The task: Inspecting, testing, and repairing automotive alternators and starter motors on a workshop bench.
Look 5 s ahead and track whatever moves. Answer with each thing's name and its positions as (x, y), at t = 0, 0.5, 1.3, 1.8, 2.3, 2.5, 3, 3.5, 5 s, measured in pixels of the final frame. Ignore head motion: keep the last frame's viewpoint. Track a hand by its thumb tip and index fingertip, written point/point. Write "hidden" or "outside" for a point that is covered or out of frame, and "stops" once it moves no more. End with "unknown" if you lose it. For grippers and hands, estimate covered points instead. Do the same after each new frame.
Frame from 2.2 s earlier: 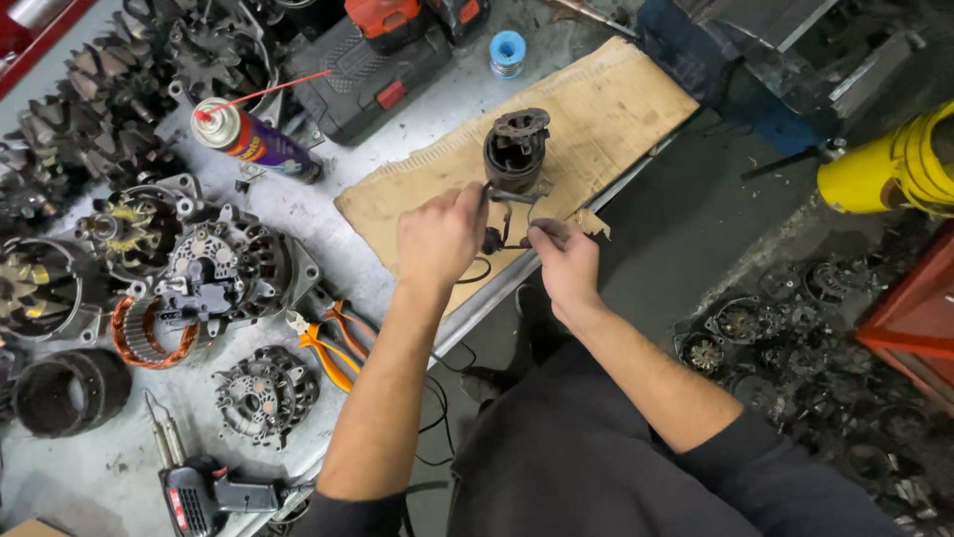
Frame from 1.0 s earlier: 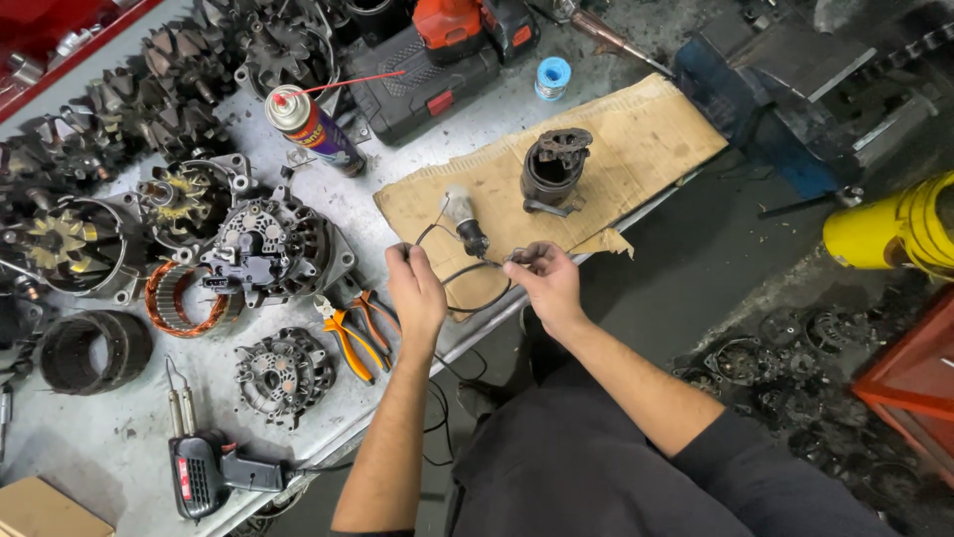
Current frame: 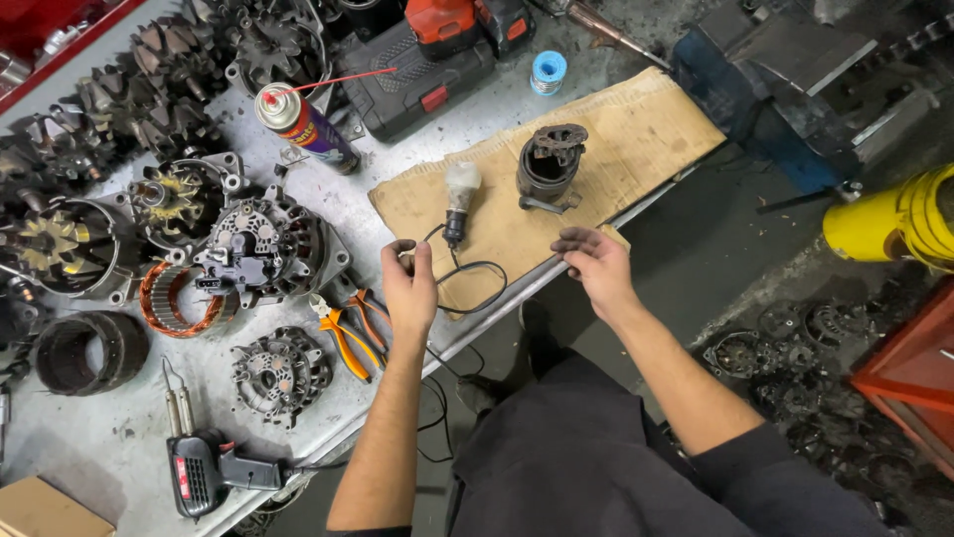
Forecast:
left hand: (423, 250)/(415, 249) (437, 256)/(429, 238) (485, 293)/(447, 259) (495, 298)/(431, 261) (480, 310)/(410, 280) (465, 309)/(410, 287) (448, 316)/(408, 297) (379, 331)/(340, 321) (781, 376)/(773, 359)
right hand: (566, 257)/(564, 234) (577, 282)/(574, 263) (578, 299)/(573, 279) (579, 300)/(572, 282) (579, 297)/(572, 278) (581, 295)/(574, 277) (585, 295)/(573, 279) (598, 293)/(584, 281) outside

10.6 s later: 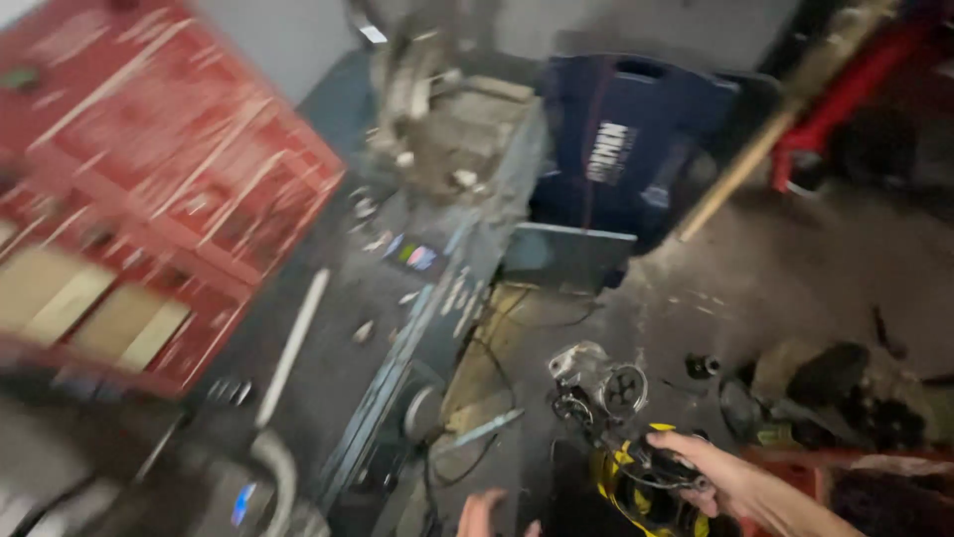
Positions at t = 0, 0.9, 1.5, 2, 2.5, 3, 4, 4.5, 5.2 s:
starter motor gear housing with solenoid: (614, 410) (545, 415) outside outside outside outside outside outside outside
left hand: (530, 532)/(503, 502) outside outside outside outside outside outside outside outside
right hand: (655, 440)/(667, 484) (577, 373)/(557, 354) outside outside outside unknown

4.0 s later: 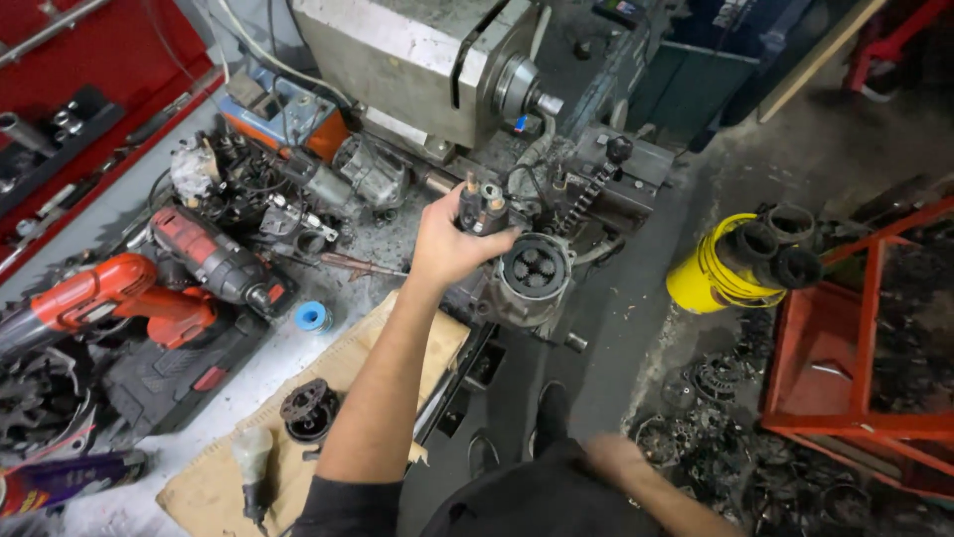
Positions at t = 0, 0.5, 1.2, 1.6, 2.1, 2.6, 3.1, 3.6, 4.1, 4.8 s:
metal vise handle: (571, 342) (571, 342) (592, 323) (566, 371) (591, 330) (577, 346) (589, 337) (582, 346) (563, 371) (585, 362)
right hand: (603, 464)/(604, 458) (623, 425)/(614, 433) (609, 310)/(591, 324) (572, 417)/(558, 387) (598, 340)/(595, 320) (589, 363)/(589, 358) (601, 354)/(595, 330) (597, 354)/(600, 328) (578, 384)/(579, 385) (616, 345)/(611, 347)

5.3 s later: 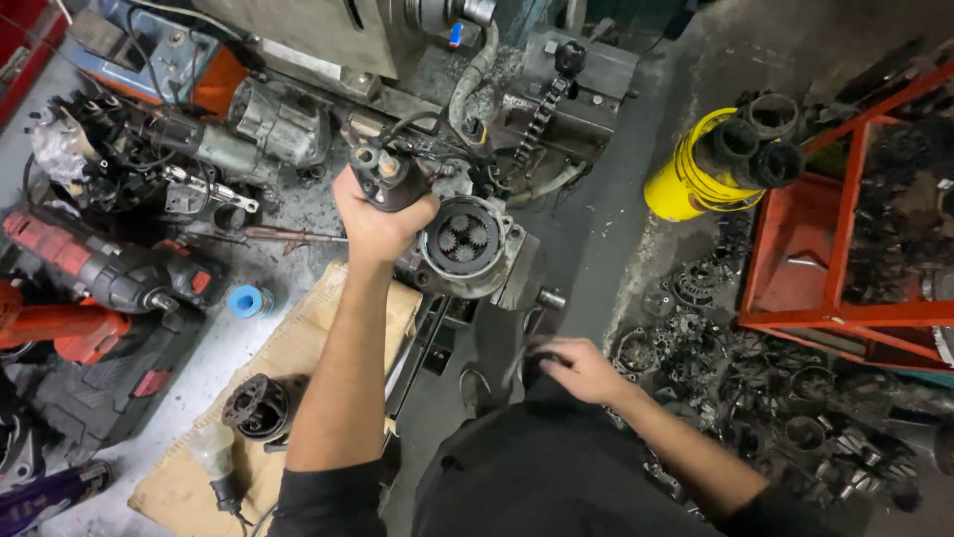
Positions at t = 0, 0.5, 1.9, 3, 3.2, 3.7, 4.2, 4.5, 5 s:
metal vise handle: (529, 337) (553, 303) (560, 284) (540, 292) (534, 336) (583, 228) (581, 237) (575, 247) (566, 246)
left hand: (438, 197)/(419, 182) (441, 208)/(417, 197) (450, 203)/(421, 181) (428, 206)/(353, 173) (492, 277)/(459, 239) (522, 295)/(484, 210) (511, 333)/(493, 275) (492, 386)/(483, 361) (475, 383)/(469, 363)
right hand: (541, 361)/(530, 346) (550, 322)/(557, 284) (605, 273)/(591, 286) (530, 345)/(527, 323) (545, 350)/(537, 355) (624, 244)/(590, 244) (597, 257)/(580, 213) (585, 246)/(574, 205) (580, 243)/(568, 211)

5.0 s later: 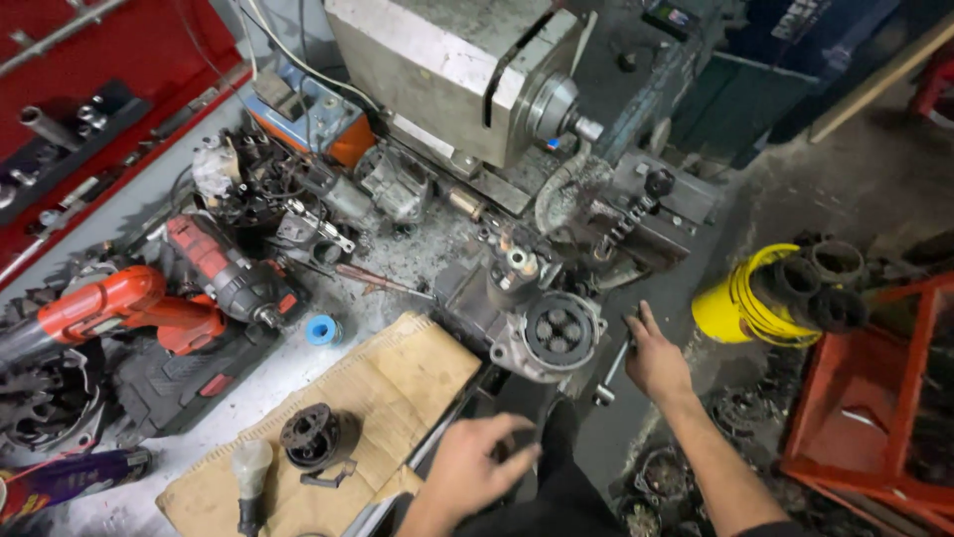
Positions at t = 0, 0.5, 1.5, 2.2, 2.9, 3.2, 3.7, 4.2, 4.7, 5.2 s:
metal vise handle: (620, 355) (611, 364) (597, 373) stops
left hand: (532, 458)/(529, 437) (524, 513)/(528, 461) outside/(503, 519) (521, 282)/(512, 253) (501, 256)/(494, 234) (511, 253)/(488, 246) (467, 277)/(462, 287) (495, 298)/(506, 232) (496, 292)/(493, 235) (478, 400)/(468, 366)
right hand: (635, 356)/(627, 322) (622, 372)/(613, 335) unknown

